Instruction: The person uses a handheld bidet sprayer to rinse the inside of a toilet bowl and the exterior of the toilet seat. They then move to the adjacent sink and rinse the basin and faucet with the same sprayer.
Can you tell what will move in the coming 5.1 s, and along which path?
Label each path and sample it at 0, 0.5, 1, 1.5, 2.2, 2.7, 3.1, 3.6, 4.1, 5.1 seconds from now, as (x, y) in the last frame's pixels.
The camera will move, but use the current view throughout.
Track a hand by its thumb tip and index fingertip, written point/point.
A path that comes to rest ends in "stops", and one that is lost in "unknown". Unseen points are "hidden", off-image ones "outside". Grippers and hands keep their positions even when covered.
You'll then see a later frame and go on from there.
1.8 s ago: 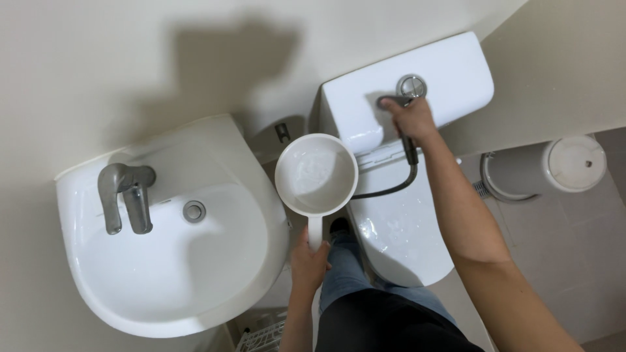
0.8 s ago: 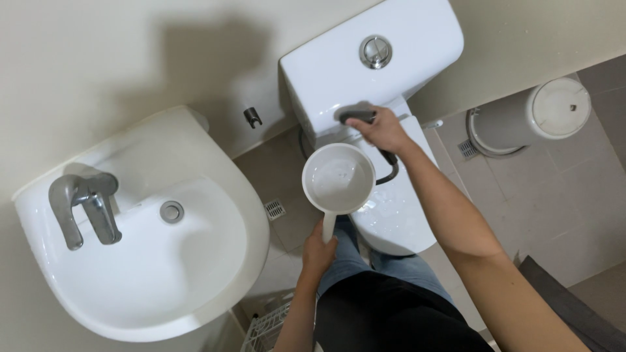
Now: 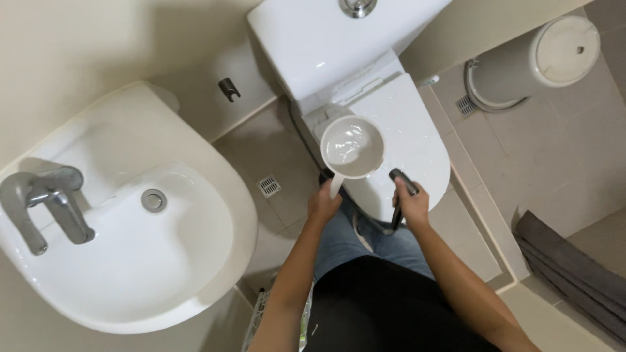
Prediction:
white plastic water dipper: (351, 149) (380, 145) (372, 154) stops
dark gray handheld bidet sprayer: (402, 193) (381, 209) (366, 222) (287, 219) (262, 189) (260, 186) (254, 184) (252, 191) (213, 250) (150, 291)
left hand: (339, 196)/(332, 181) (364, 187)/(359, 173) (340, 184)/(331, 175) (247, 219)/(231, 205) (245, 170)/(216, 158) (248, 185)/(226, 171) (240, 185)/(221, 169) (243, 183)/(219, 163) (204, 249)/(205, 250) (169, 277)/(160, 271)
right hand: (396, 178)/(398, 190) (369, 206)/(374, 216) (354, 220)/(364, 231) (274, 225)/(289, 226) (247, 189)/(266, 204) (244, 187)/(264, 198) (239, 186)/(258, 199) (235, 189)/(257, 207) (205, 261)/(227, 258) (141, 303)/(167, 294)

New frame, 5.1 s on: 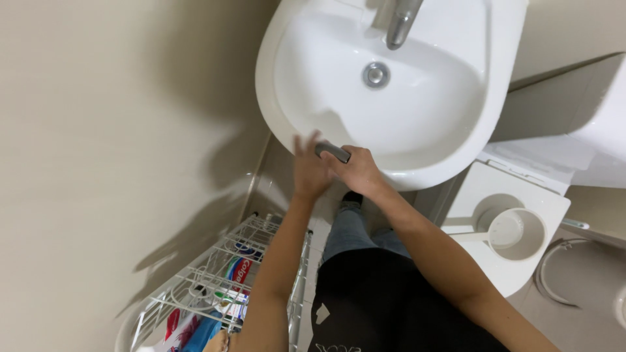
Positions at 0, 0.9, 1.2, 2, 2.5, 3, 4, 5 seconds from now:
dark gray handheld bidet sprayer: (336, 154) (328, 129) (329, 124) (323, 74) (347, 79) (353, 89) (417, 119) (423, 77)
left hand: (326, 155)/(327, 144) (317, 122)/(314, 118) (315, 123)/(310, 123) (313, 74)/(297, 42) (329, 52)/(316, 31) (342, 58)/(341, 34) (386, 53)/(388, 29) (385, 78)/(400, 50)
right hand: (324, 155)/(340, 170) (317, 112)/(323, 136) (317, 106)/(322, 128) (312, 45)/(315, 70) (355, 50)/(347, 74) (364, 65)/(351, 88) (438, 97)/(415, 117) (411, 76)/(427, 86)

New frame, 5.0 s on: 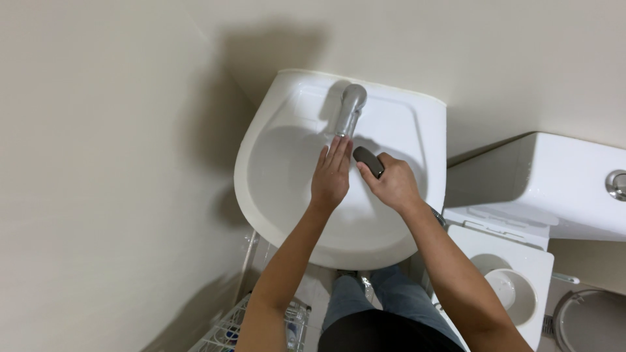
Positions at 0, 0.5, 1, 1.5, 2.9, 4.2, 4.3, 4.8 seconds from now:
dark gray handheld bidet sprayer: (371, 163) (369, 157) (362, 160) (376, 155) (389, 132) (404, 155) (403, 155) (436, 166)
left hand: (342, 163)/(350, 141) (349, 166)/(347, 146) (340, 155)/(341, 139) (340, 149)/(333, 133) (363, 136)/(361, 109) (370, 157)/(366, 140) (375, 154)/(370, 139) (407, 153)/(410, 133)
right hand: (360, 165)/(377, 169) (358, 157)/(375, 166) (352, 161)/(369, 167) (365, 153)/(381, 166) (377, 127)/(387, 145) (393, 152)/(405, 172) (394, 152)/(405, 171) (425, 161)/(431, 181)

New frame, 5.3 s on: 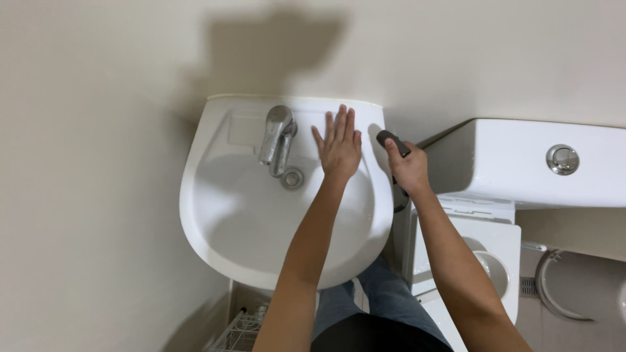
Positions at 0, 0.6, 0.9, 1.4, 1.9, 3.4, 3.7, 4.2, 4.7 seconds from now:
dark gray handheld bidet sprayer: (395, 148) (394, 145) (391, 159) (396, 188) (358, 239) (292, 233) (315, 225) (327, 225) (331, 224)
left hand: (362, 136)/(357, 115) (389, 166)/(389, 147) (367, 148)/(366, 127) (381, 200)/(380, 176) (331, 258)/(334, 239) (259, 236)/(254, 231) (321, 231)/(318, 235) (283, 190)/(274, 178) (284, 185)/(273, 175)
right hand: (390, 139)/(393, 164) (386, 136)/(390, 159) (384, 151)/(390, 175) (388, 185)/(395, 205) (349, 242)/(363, 244) (280, 237)/(298, 245) (305, 226)/(318, 238) (315, 218)/(325, 237) (324, 208)/(322, 219)

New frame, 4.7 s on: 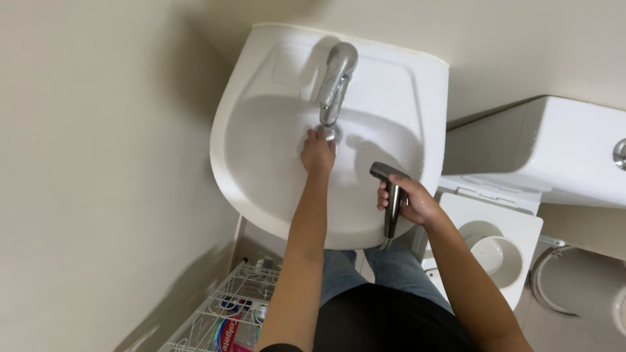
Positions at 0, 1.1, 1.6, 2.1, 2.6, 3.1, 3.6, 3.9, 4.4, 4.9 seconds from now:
left hand: (332, 143)/(321, 129) (334, 147)/(320, 127) (330, 143)/(322, 122) (336, 133)/(336, 130) (329, 147)/(331, 132) stops
right hand: (389, 174)/(383, 185) (394, 193)/(382, 193) (393, 193)/(383, 193) (393, 192)/(382, 193) (393, 192)/(382, 192) (395, 193)/(384, 193) (396, 189)/(385, 190) (396, 185)/(384, 186) stops

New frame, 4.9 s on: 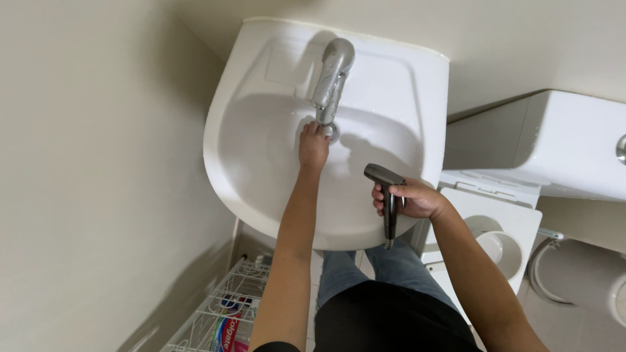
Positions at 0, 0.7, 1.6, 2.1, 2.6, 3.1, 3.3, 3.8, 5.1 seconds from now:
dark gray handheld bidet sprayer: (388, 192) (368, 195) (390, 216) (417, 214) (428, 215) (462, 220) (468, 224) (444, 223) (299, 220)
left hand: (329, 139)/(324, 129) (361, 211)/(355, 196) (375, 195)/(388, 197) (407, 191)/(411, 199) (419, 191)/(421, 199) (442, 212)/(450, 200) (439, 189)/(450, 174) (410, 231)/(412, 211) (299, 220)/(296, 214)
right hand: (390, 186)/(379, 187) (357, 203)/(366, 207) (381, 230)/(388, 224) (403, 219)/(415, 200) (414, 218)/(425, 198) (449, 219)/(467, 202) (455, 222)/(471, 206) (429, 225)/(443, 204) (290, 230)/(293, 204)

